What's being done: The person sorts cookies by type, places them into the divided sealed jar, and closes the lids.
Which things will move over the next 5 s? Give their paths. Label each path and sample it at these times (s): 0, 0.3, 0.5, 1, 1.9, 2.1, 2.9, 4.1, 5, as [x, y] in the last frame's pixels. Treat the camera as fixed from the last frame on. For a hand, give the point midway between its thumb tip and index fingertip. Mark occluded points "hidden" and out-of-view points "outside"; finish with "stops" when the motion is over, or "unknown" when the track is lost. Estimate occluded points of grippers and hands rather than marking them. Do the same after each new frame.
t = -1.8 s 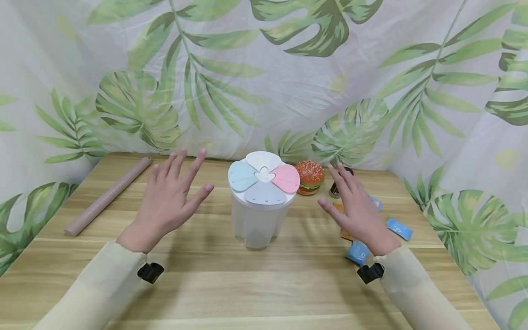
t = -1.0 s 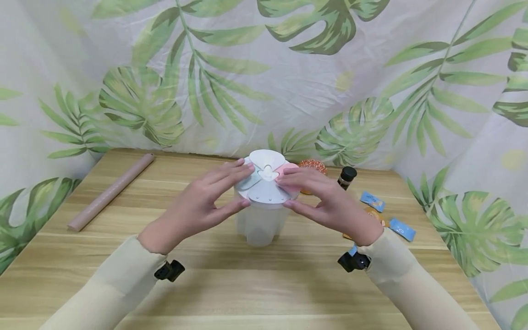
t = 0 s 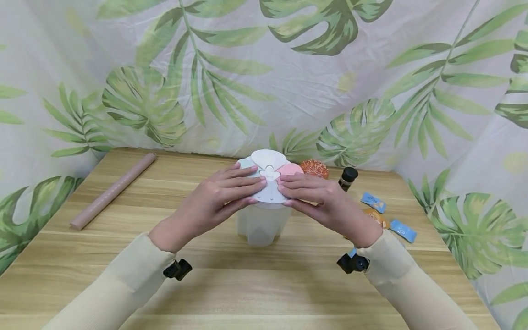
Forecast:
left hand: [251, 194] [250, 193] [250, 193] [251, 190] [253, 184] stops
right hand: [275, 200] [275, 199] [275, 199] [275, 190] [277, 171] [276, 170] [277, 170] [332, 207] [331, 204]

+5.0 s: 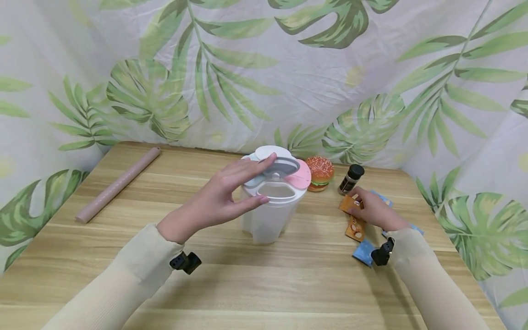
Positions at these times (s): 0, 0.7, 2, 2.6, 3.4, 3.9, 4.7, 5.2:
orange cookie packet: [349, 204] [347, 197] [302, 170] [276, 188] hidden hidden hidden hidden
right hand: [336, 202] [333, 190] [298, 165] [272, 187] [270, 194] [305, 174] [343, 211] [343, 220]

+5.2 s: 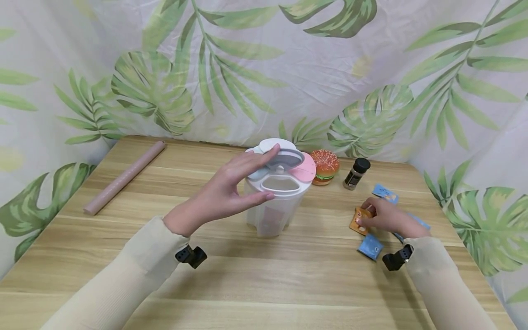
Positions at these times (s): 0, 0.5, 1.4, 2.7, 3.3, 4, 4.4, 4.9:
orange cookie packet: [361, 221] [362, 218] [360, 213] hidden [275, 178] [270, 184] hidden hidden
right hand: [348, 215] [349, 212] [347, 202] [319, 161] [284, 180] [276, 192] [276, 194] [283, 191]

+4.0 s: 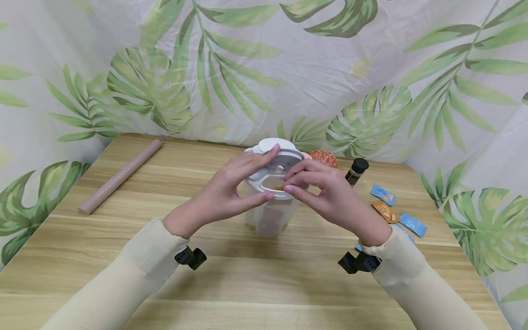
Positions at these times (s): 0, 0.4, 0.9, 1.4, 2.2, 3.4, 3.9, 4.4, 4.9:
orange cookie packet: [384, 212] [384, 212] [384, 212] [384, 211] [383, 210] [381, 210] [375, 202] [354, 181] [330, 162]
right hand: [276, 193] [276, 194] [283, 191] [331, 182] [375, 206] [372, 203] [365, 195] [347, 176] [329, 161]

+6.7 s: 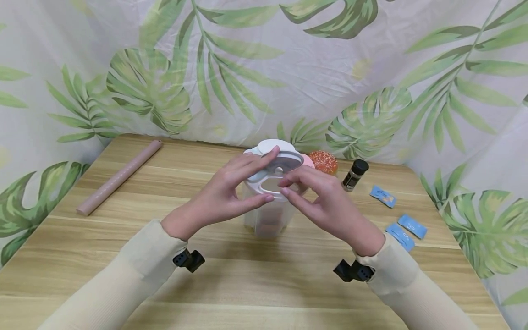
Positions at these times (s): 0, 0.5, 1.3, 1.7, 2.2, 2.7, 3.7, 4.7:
left hand: [266, 174] [266, 174] [266, 175] [266, 181] [267, 187] [266, 188] [267, 190] [251, 173]
right hand: [272, 191] [283, 180] [284, 160] [286, 174] [285, 190] [287, 192] [284, 193] [290, 167]

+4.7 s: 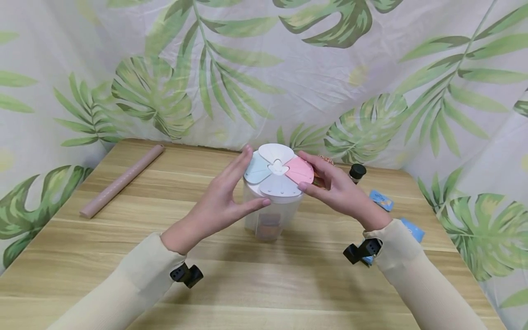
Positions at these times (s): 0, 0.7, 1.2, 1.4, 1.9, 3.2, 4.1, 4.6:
left hand: [251, 175] [259, 173] [260, 166] [260, 165] [257, 152] [249, 148] [257, 202] [254, 196]
right hand: [289, 170] [294, 182] [296, 188] [295, 189] [294, 199] [286, 208] [281, 202] [279, 202]

